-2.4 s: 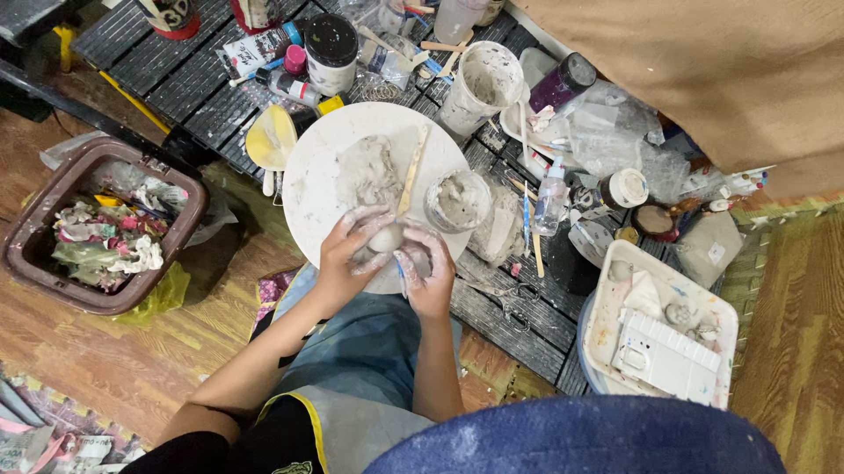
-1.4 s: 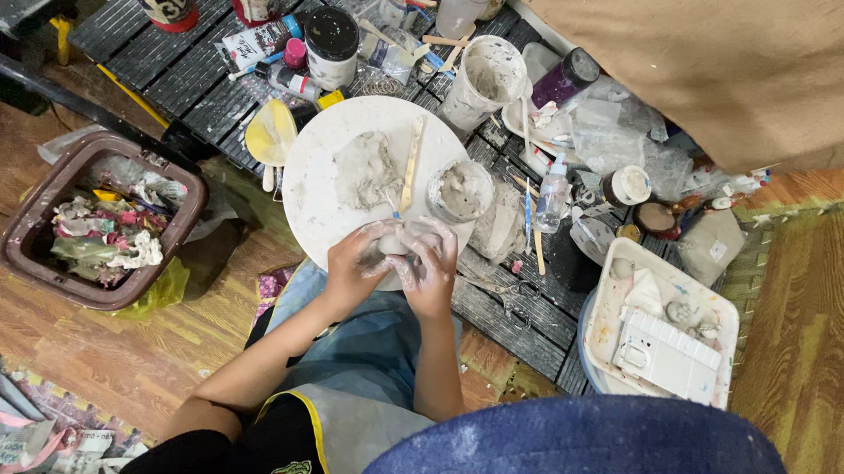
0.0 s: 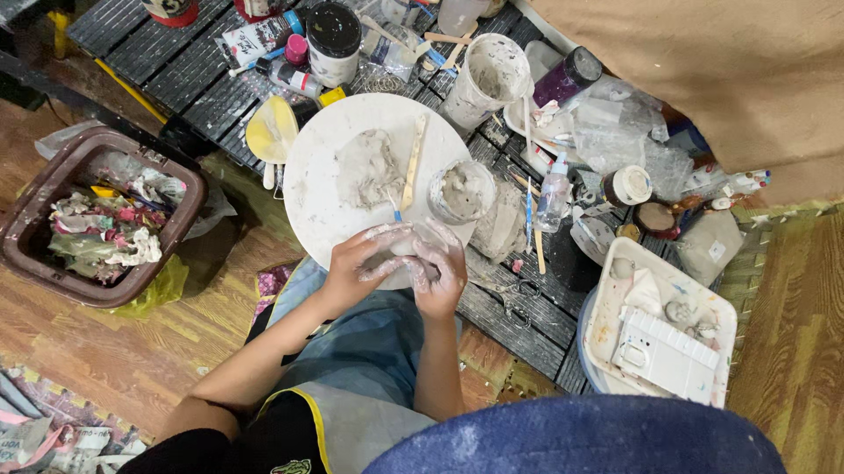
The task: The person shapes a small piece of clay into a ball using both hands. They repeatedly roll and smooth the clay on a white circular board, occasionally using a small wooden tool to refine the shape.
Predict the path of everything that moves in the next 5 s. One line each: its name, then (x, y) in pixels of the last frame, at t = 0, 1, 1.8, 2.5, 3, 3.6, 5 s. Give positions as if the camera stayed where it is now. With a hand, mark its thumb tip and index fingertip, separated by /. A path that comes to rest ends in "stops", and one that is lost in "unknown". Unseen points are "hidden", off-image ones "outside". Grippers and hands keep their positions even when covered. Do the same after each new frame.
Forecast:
left hand: (399, 263)/(403, 230) (402, 260)/(399, 227) (396, 254)/(393, 214) (399, 252)/(392, 215) (393, 257)/(394, 219) (404, 257)/(401, 216) (402, 266)/(413, 226)
right hand: (408, 254)/(418, 244) (404, 256)/(420, 231) (382, 265)/(391, 253) (390, 260)/(399, 236) (394, 257)/(401, 241) (391, 257)/(414, 230) (411, 263)/(420, 244)

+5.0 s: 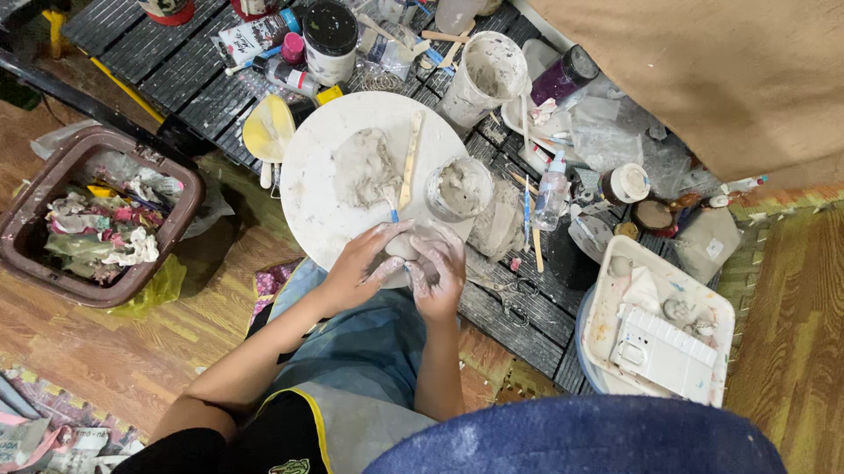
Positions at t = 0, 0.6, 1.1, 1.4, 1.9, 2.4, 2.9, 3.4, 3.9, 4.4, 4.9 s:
small rounded gray clay piece: (401, 246) (402, 247) (403, 243) (397, 235) (395, 239) (384, 240) (324, 228) (322, 214) (375, 225) (380, 226) (394, 226)
round yellow sponge: (268, 128) (268, 128) (268, 128) (268, 128) (268, 128) (268, 128) (268, 128) (332, 114) (402, 274) (414, 262) (435, 262)
left hand: (398, 264)/(409, 224) (398, 263)/(407, 222) (391, 251)/(406, 222) (400, 254)/(393, 207) (400, 261)/(395, 215) (395, 253)/(386, 214) (318, 227)/(323, 204) (311, 208)/(327, 190) (362, 218)/(388, 196) (377, 231)/(385, 204) (397, 250)/(394, 204)
right hand: (407, 261)/(417, 242) (402, 260)/(404, 247) (406, 255)/(405, 247) (411, 255)/(423, 226) (395, 254)/(411, 223) (395, 252)/(411, 218) (290, 135)/(295, 110) (359, 114)/(355, 86) (404, 258)/(408, 244) (399, 248)/(399, 240) (420, 245)/(420, 240)

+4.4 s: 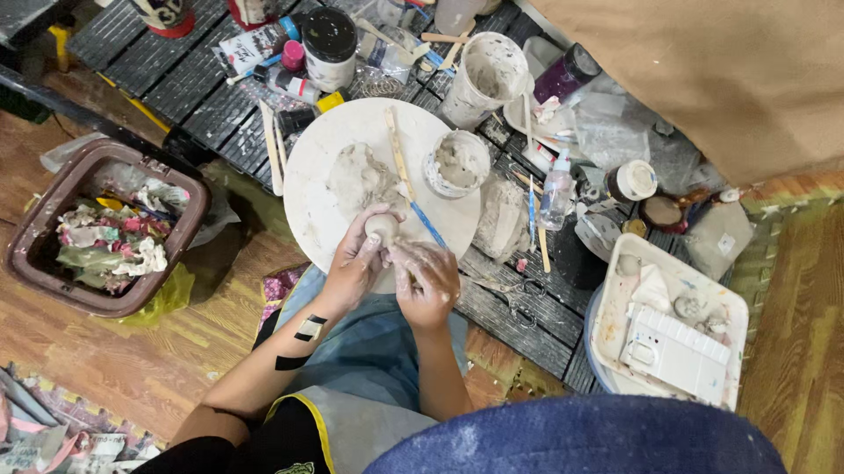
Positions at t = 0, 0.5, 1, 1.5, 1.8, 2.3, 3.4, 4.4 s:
small rounded gray clay piece: (381, 230) (395, 231) (404, 241) (407, 237) (395, 235) (394, 232) (384, 234) (392, 227)
round yellow sponge: (414, 267) (436, 267) (455, 272) (443, 274) (453, 275) (430, 277) (417, 267) (434, 249)
left hand: (377, 236)/(386, 208) (398, 255)/(395, 209) (406, 262)/(406, 221) (408, 258)/(404, 209) (400, 246)/(403, 211) (380, 239)/(407, 224) (363, 228)/(412, 233) (404, 249)/(391, 201)
right hand: (399, 253)/(399, 245) (421, 250)/(420, 245) (437, 250)/(435, 246) (428, 255)/(426, 250) (437, 254)/(437, 248) (417, 257)/(415, 253) (399, 253)/(394, 249) (419, 239)/(419, 231)

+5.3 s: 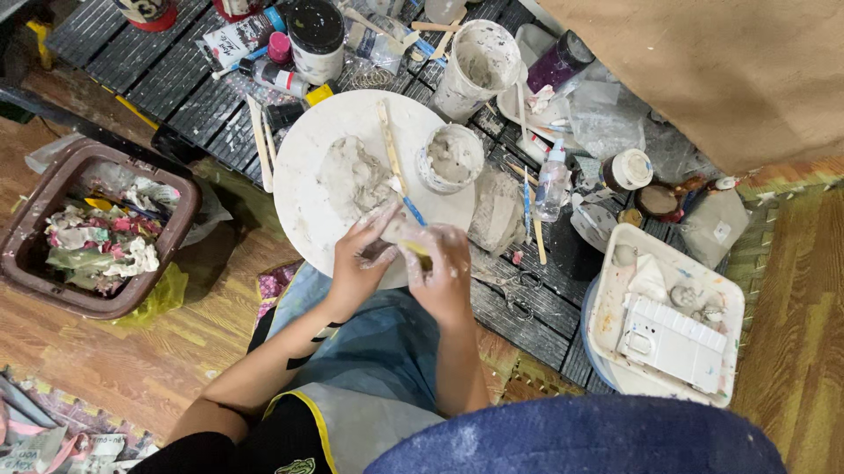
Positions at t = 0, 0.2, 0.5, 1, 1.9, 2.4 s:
left hand: (397, 252)/(396, 203) (399, 251)/(396, 204) (395, 251)/(395, 205) (400, 251)/(396, 205) (387, 247)/(394, 214) (381, 250)/(379, 225)
right hand: (406, 246)/(409, 232) (416, 247)/(420, 233) (409, 253)/(408, 241) (417, 241)/(424, 225) (424, 240)/(435, 224) (416, 241)/(420, 232)

